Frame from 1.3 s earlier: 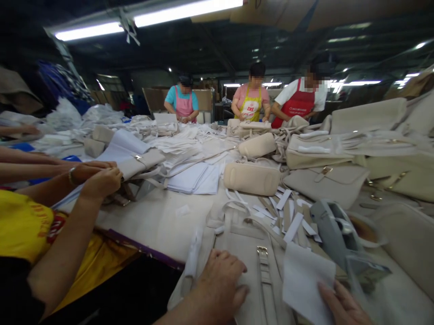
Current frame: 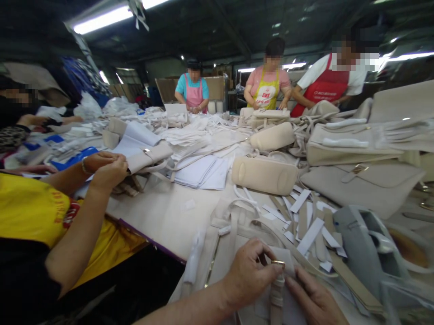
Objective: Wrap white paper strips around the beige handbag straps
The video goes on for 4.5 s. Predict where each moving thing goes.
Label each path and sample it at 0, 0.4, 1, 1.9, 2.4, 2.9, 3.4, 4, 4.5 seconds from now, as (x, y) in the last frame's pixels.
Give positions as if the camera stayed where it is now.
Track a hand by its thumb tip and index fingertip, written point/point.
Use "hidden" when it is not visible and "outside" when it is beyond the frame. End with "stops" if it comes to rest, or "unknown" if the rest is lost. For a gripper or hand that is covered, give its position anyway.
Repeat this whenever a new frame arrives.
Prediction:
white paper sheet: (283, 275) (279, 285) (279, 281) (282, 283) (289, 284) (290, 285) (286, 284) (290, 293) (294, 298)
left hand: (278, 267)/(275, 264) (264, 272)/(260, 256) (271, 272)/(267, 259) (268, 272)/(279, 272) (271, 268)/(279, 278) (285, 280)/(281, 270) (284, 272)/(283, 273) (288, 281)/(286, 280) (295, 284)/(287, 284)
right hand: (285, 276)/(278, 268) (291, 280)/(280, 268) (280, 272)/(282, 261) (285, 274)/(282, 262) (290, 274)/(290, 265) (287, 277)/(288, 271) (288, 279)/(287, 283) (290, 263)/(292, 266) outside/(301, 269)

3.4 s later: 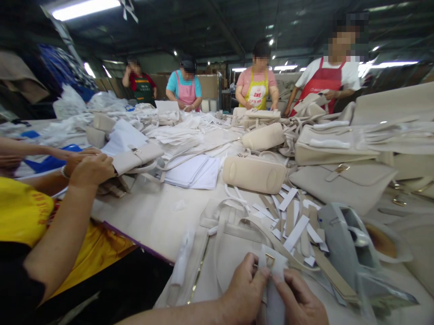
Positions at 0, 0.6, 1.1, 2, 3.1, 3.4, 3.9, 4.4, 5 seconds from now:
white paper sheet: (273, 282) (276, 291) (280, 295) (278, 301) (279, 301) (278, 303) (285, 306) (289, 309) (284, 311)
left hand: (271, 270)/(270, 271) (275, 278)/(273, 278) (280, 281)/(273, 281) (292, 295)/(279, 289) (287, 298)/(284, 302) (283, 301)/(293, 303) (266, 320)/(271, 312) outside/(274, 319) (271, 320)/(274, 294)
right hand: (274, 277)/(274, 281) (276, 261)/(279, 264) (296, 321)/(287, 266) (286, 289)/(289, 297) (289, 283)/(285, 278) (289, 282)/(288, 279) (300, 279)/(298, 275) (303, 282)/(301, 276) (307, 290)/(304, 280)

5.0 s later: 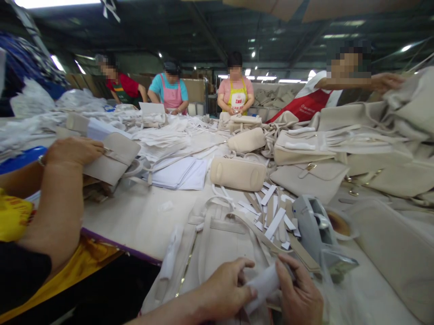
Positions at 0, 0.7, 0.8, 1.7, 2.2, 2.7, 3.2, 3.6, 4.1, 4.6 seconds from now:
white paper sheet: (263, 286) (263, 286) (263, 287) (261, 281) (261, 281) (262, 283) (262, 281) (261, 281) (260, 279) (256, 278)
beige handbag with buckled straps: (216, 255) (218, 258) (218, 258) (215, 257) (220, 249) (221, 250) (220, 249) (222, 249) (220, 251) (212, 253)
left hand: (252, 295)/(256, 275) (249, 299)/(264, 291) (250, 299)/(264, 289) (264, 284)/(264, 291) (259, 281)/(258, 286) (261, 278)/(256, 289) (260, 278)/(255, 286) (260, 276)/(254, 285) (259, 277)/(255, 285) (255, 274)/(254, 282)
right hand: (281, 265)/(280, 259) (277, 282)/(274, 270) (274, 282)/(272, 272) (271, 267)/(272, 267) (272, 269)/(271, 271) (338, 246)/(339, 239) (338, 237)/(332, 243) (353, 263)/(355, 280) (361, 280)/(360, 285) (268, 274)/(264, 270)

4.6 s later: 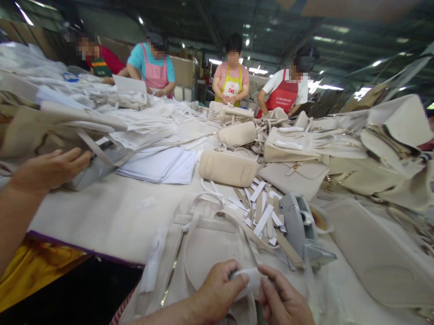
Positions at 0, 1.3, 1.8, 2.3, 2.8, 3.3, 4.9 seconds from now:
white paper sheet: (248, 281) (244, 288) (255, 292) (264, 288) (261, 288) (259, 282) (264, 286)
left hand: (248, 278)/(245, 285) (247, 282)/(245, 292) (249, 289)/(247, 295) (252, 303)/(259, 308) (251, 295)/(255, 310) (248, 295)/(249, 295) (249, 307)/(263, 308)
right hand: (262, 278)/(255, 271) (251, 299)/(247, 274) outside/(249, 290) (267, 283)/(266, 280) (265, 279)/(264, 274) (259, 280)/(256, 269) (259, 288)/(258, 287)

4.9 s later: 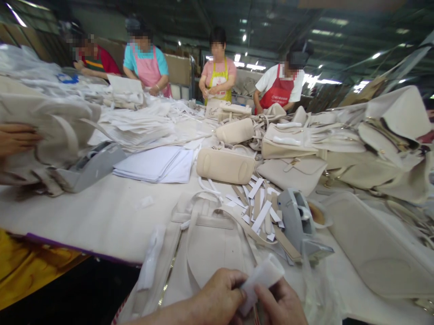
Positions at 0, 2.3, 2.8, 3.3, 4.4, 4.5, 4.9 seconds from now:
white paper sheet: (261, 281) (253, 276) (252, 285) (256, 283) (254, 282) (255, 281) (252, 279)
left hand: (246, 302)/(260, 302) (240, 298)/(253, 299) (238, 302)/(251, 301) (241, 301)/(247, 288) (240, 300)/(248, 289) (240, 299)/(247, 288) (242, 316)/(253, 307)

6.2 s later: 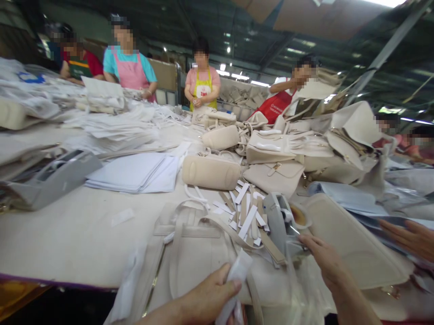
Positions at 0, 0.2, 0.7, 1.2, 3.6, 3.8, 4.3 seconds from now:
beige handbag with buckled straps: (190, 265) (189, 266) (191, 264) (187, 270) (175, 259) (171, 262) (167, 270)
paper-wrapped strap buckle: (128, 286) (128, 286) (128, 286) (128, 286) (130, 288) (131, 289) (140, 290)
left hand: (240, 283)/(241, 285) (241, 276)/(241, 281) (245, 277)/(243, 287) (241, 288)/(243, 295) (127, 264)/(135, 265) (130, 266)/(137, 264) (136, 281)/(149, 272)
right hand: (300, 236)/(296, 238) (311, 245)/(308, 246) (306, 264)/(307, 272) (251, 281)/(245, 278) (178, 270)/(177, 261) (144, 269)/(143, 260) (143, 284)/(149, 270)

